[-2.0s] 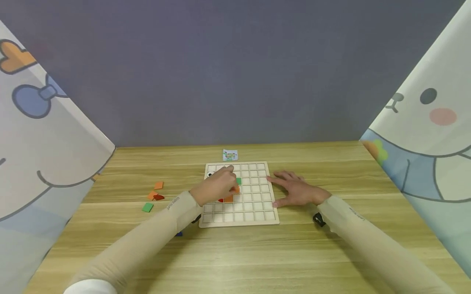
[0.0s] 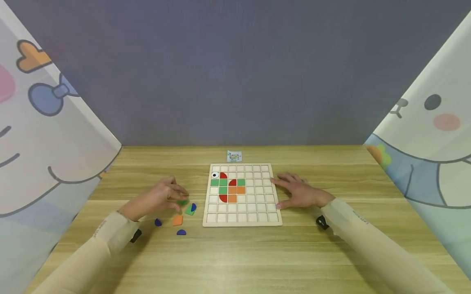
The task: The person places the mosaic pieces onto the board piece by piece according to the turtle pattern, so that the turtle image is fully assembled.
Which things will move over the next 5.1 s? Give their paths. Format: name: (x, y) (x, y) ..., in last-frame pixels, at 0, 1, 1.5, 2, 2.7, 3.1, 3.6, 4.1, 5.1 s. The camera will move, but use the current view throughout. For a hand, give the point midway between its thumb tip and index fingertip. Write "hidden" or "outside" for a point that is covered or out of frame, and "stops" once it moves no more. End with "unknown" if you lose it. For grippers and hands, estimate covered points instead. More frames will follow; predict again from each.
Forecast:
green square tile: (182, 203) (185, 200) (184, 204) (199, 192) (242, 200) stops
left hand: (180, 211) (180, 210) (181, 212) (198, 199) (241, 208) (244, 209) (242, 207) stops

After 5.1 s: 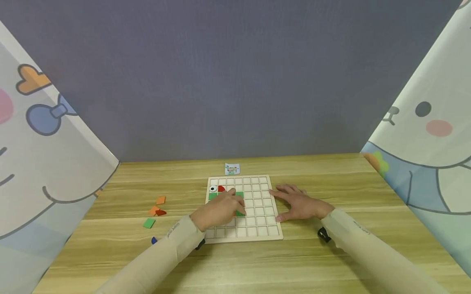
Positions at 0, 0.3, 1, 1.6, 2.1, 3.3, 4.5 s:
orange square tile: (154, 211) (154, 211) (154, 211) (154, 211) (153, 212) (147, 220) (233, 194)
left hand: (238, 218) (236, 215) (162, 220) (149, 223) (149, 221) (142, 229) (232, 203)

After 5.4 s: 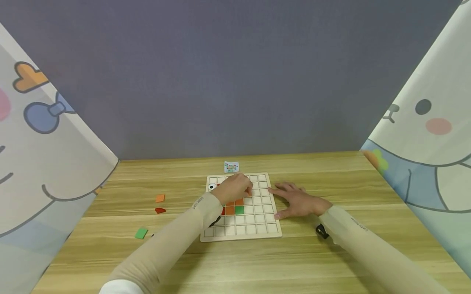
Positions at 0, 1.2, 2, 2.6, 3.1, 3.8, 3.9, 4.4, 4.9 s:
green square tile: (186, 225) (186, 225) (186, 225) (188, 225) (189, 224) (222, 198) (232, 197) (252, 202) (249, 201)
left hand: (249, 199) (182, 201) (155, 218) (183, 233) (186, 234) (224, 207) (234, 206) (253, 208) (249, 205)

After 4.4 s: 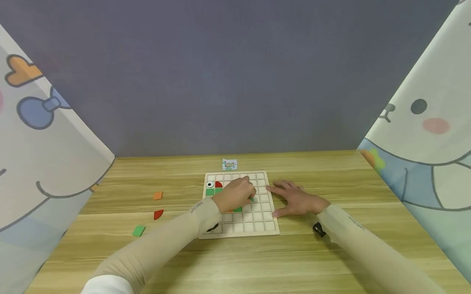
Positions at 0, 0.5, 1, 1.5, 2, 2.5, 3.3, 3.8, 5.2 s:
orange square tile: (172, 233) (172, 233) (172, 233) (172, 233) (172, 233) (171, 235) (187, 212) (237, 200) (247, 208)
left hand: (251, 206) (247, 203) (244, 200) (211, 206) (168, 228) (167, 244) (184, 221) (237, 209) (248, 214)

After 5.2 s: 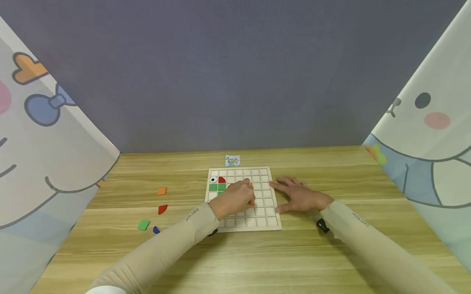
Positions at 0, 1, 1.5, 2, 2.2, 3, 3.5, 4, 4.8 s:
red quarter-circle tile: (162, 209) (162, 209) (162, 210) (168, 208) (168, 207) (222, 181) (252, 187) (259, 185) (258, 185)
left hand: (252, 210) (168, 209) (155, 217) (163, 212) (164, 214) (221, 190) (250, 193) (257, 189) (256, 188)

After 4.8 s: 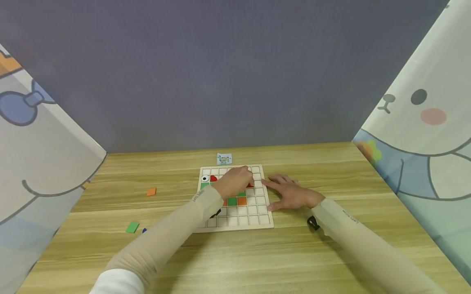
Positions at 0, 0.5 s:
left hand: (249, 188) (220, 185)

